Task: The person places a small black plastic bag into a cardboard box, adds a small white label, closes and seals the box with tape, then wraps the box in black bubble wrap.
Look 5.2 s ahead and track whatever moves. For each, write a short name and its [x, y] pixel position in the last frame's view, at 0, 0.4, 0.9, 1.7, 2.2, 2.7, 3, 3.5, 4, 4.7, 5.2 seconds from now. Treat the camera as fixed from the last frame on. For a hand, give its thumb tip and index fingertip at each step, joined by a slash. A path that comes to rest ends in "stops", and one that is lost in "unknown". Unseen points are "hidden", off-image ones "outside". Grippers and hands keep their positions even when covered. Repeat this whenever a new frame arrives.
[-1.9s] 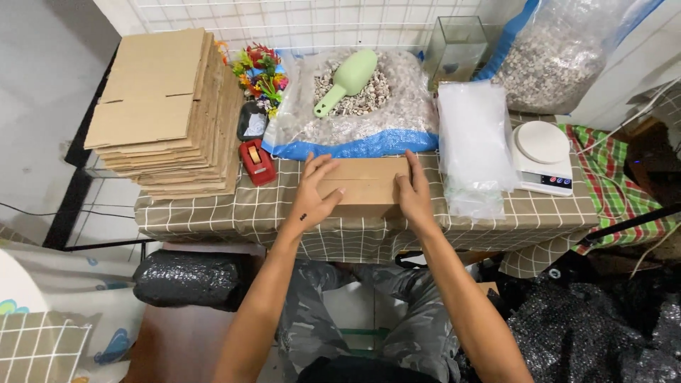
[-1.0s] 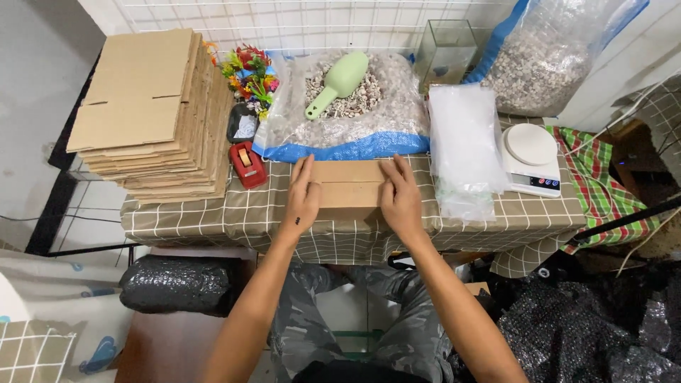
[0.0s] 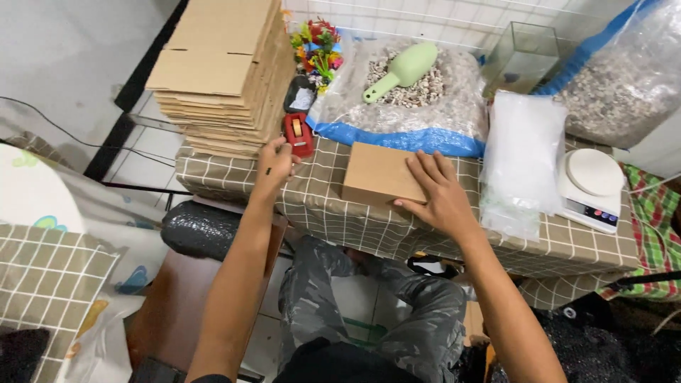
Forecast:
left hand: [288, 145]/[284, 140] [300, 133]/[298, 143] [303, 140]/[300, 144] [305, 151]/[305, 156] [383, 169]/[387, 161] [412, 172]/[412, 165] [409, 173]/[411, 162] [399, 169]/[392, 145] [406, 169]/[392, 156] [396, 175]/[392, 168] [400, 166]/[409, 151]

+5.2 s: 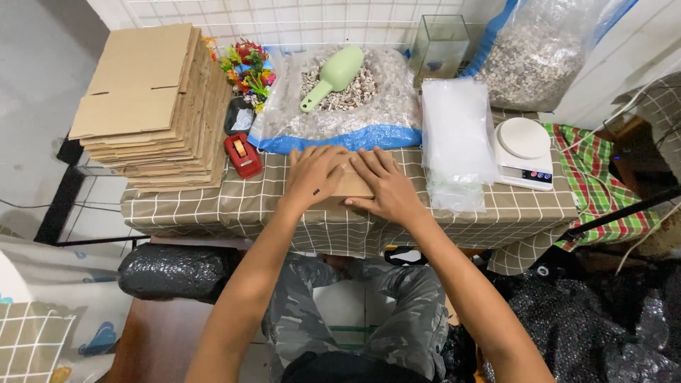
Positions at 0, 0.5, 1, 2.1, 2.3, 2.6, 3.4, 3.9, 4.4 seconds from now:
small brown cardboard box: [347, 179] [348, 181] [368, 190] stops
black bubble wrap sheet: hidden hidden hidden outside outside outside outside outside [518, 290]
left hand: [341, 168]/[348, 152] [346, 169]/[349, 151] [356, 179]/[366, 155] [543, 353]/[557, 340] [539, 351]/[554, 339] [539, 350]/[551, 340] [520, 330]/[528, 325] [525, 342]/[553, 312] [522, 281]/[528, 249]
right hand: [348, 204]/[350, 158] [348, 205]/[351, 159] [422, 247]/[436, 227] outside outside outside outside outside [516, 344]/[532, 333]

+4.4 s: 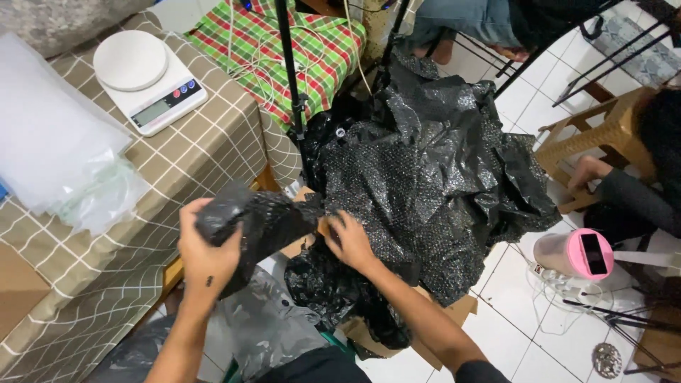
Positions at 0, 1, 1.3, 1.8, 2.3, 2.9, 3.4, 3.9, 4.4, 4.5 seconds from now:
black bubble wrap sheet: [253, 226] [220, 247] [196, 275] [192, 297] [175, 303] [187, 316] [180, 306] outside outside outside
small black bubble wrap scrap: [315, 206] [315, 206] [315, 206] [315, 206] [306, 217] [299, 201] [314, 188] [347, 172] hidden hidden
left hand: [239, 221]/[211, 192] [197, 266]/[200, 260] [171, 295]/[169, 281] [171, 306]/[166, 283] [152, 310]/[161, 276] [158, 333]/[151, 309] [143, 333]/[143, 311] outside outside outside
right hand: [326, 238]/[327, 219] [337, 240]/[337, 233] [360, 226]/[362, 209] [370, 213]/[371, 212] [316, 218]/[311, 210] [308, 191]/[307, 194] [330, 175]/[330, 177] [367, 151]/[375, 165] [382, 199]/[405, 192] [333, 187]/[342, 170]

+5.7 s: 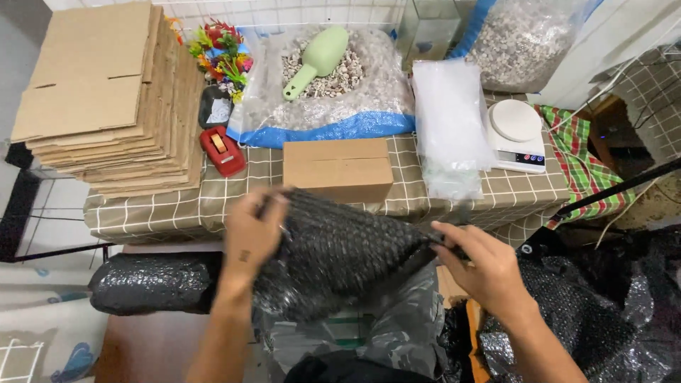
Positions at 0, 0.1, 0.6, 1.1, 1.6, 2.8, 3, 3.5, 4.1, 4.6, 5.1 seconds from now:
small brown cardboard box: [337, 168] [337, 168] [337, 168] [337, 168] [337, 168] [224, 117] [269, 123] [335, 170] [350, 161] [340, 156] [334, 159]
black bubble wrap sheet: [340, 253] [332, 225] [342, 223] [316, 245] [397, 238] [322, 207] [324, 227] [354, 226] [351, 216] [347, 213] [346, 219]
left hand: [282, 200]/[292, 189] [234, 178]/[239, 177] [212, 163]/[215, 164] [310, 194]/[318, 170] [285, 204]/[286, 146] [207, 174]/[170, 112] [263, 187]/[219, 107] [307, 210]/[297, 158] [324, 207]/[314, 164] [283, 175]/[273, 139] [289, 162]/[295, 156]
right hand: [436, 249]/[436, 225] [440, 246]/[435, 228] [427, 303]/[425, 284] [336, 248]/[353, 175] [443, 193]/[435, 195] [307, 130]/[314, 132] [327, 120]/[333, 116] [385, 143]/[379, 152] [395, 136]/[382, 140] [357, 180]/[354, 151] [352, 176]/[345, 150]

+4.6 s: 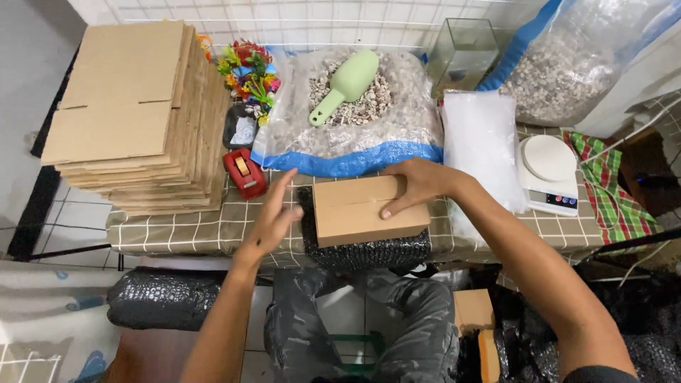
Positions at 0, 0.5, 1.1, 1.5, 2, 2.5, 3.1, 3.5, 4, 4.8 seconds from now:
small brown cardboard box: [369, 209] [362, 209] [369, 213] [382, 210] [375, 206] [378, 211] [377, 213] [382, 218] stops
black bubble wrap sheet: [367, 252] [364, 249] [366, 256] [376, 253] [377, 255] [382, 263] [382, 263] [382, 263] [382, 263] [376, 258]
left hand: [304, 210]/[296, 169] [309, 187]/[315, 182] [346, 246]/[306, 165] [336, 243]/[312, 207] [336, 246]/[311, 208] [347, 209]/[328, 164] [346, 196]/[332, 186] [344, 200]/[326, 191] [345, 193]/[331, 177] [339, 276]/[334, 276]
right hand: [381, 222]/[378, 185] [375, 216]/[368, 182] [374, 217]/[377, 190] [389, 206]/[394, 190] [381, 197]/[384, 183] [380, 204]/[381, 178] [376, 209]/[389, 187] [382, 207]/[387, 193] [391, 235]/[376, 182] [389, 225]/[383, 179]

